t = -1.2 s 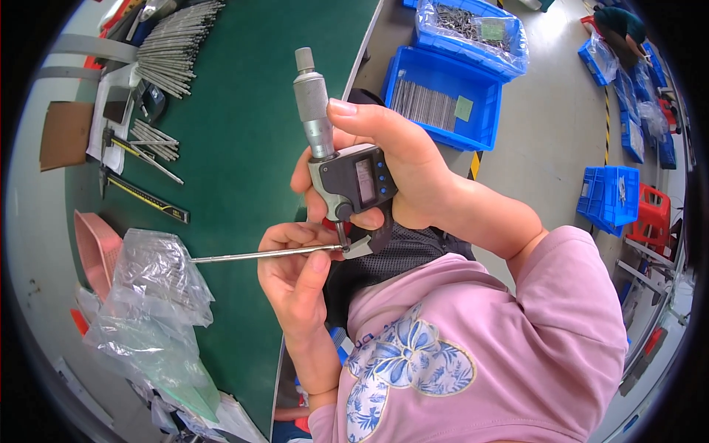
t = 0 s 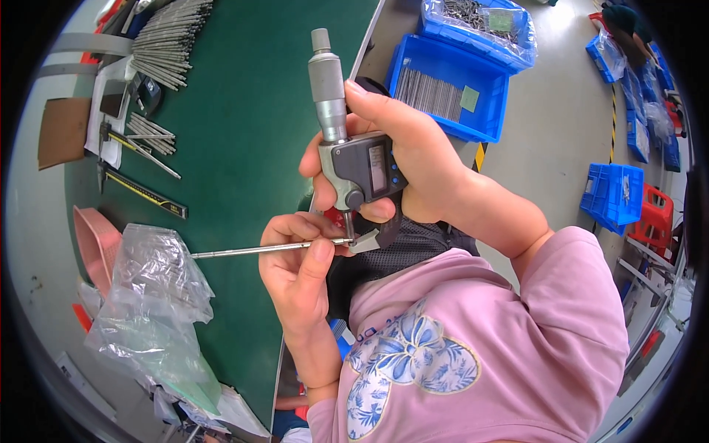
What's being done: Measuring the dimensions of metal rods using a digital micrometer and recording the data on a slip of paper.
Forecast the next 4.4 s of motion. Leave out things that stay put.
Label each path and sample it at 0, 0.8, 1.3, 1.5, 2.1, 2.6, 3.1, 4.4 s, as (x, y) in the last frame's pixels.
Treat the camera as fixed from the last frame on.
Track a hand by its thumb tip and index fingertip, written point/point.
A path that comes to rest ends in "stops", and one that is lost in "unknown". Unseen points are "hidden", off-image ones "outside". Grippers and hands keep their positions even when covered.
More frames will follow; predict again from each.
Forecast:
digital micrometer: (346, 154) (345, 161) (349, 150) (352, 151) (328, 125) (350, 171) (378, 148) (364, 164)
thin metal rod: (275, 248) (276, 249) (274, 250) (268, 251) (330, 233) (260, 270) (274, 229) (272, 237)
left hand: (324, 241)/(313, 231) (324, 244)/(314, 235) (326, 249)/(308, 228) (334, 245)/(314, 229) (349, 296)/(359, 273) (300, 246)/(277, 219) (310, 224)/(322, 220) (311, 235)/(315, 224)
right hand: (349, 85)/(315, 158) (341, 87)/(316, 175) (351, 83)/(321, 163) (356, 79)/(320, 169) (300, 171)/(298, 142) (322, 201)/(324, 180) (405, 70)/(344, 152) (389, 79)/(333, 168)

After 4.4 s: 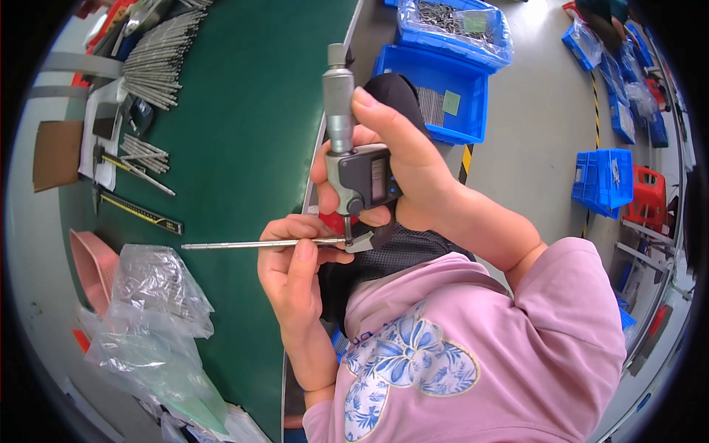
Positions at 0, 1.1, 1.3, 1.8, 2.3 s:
left hand: (304, 239)/(308, 229) (321, 250)/(309, 237) (320, 248)/(310, 236) (329, 250)/(319, 237) (339, 236)/(316, 209)
right hand: (368, 82)/(321, 171) (354, 97)/(317, 180) (362, 96)/(320, 173) (362, 94)/(321, 174) (358, 103)/(326, 170)

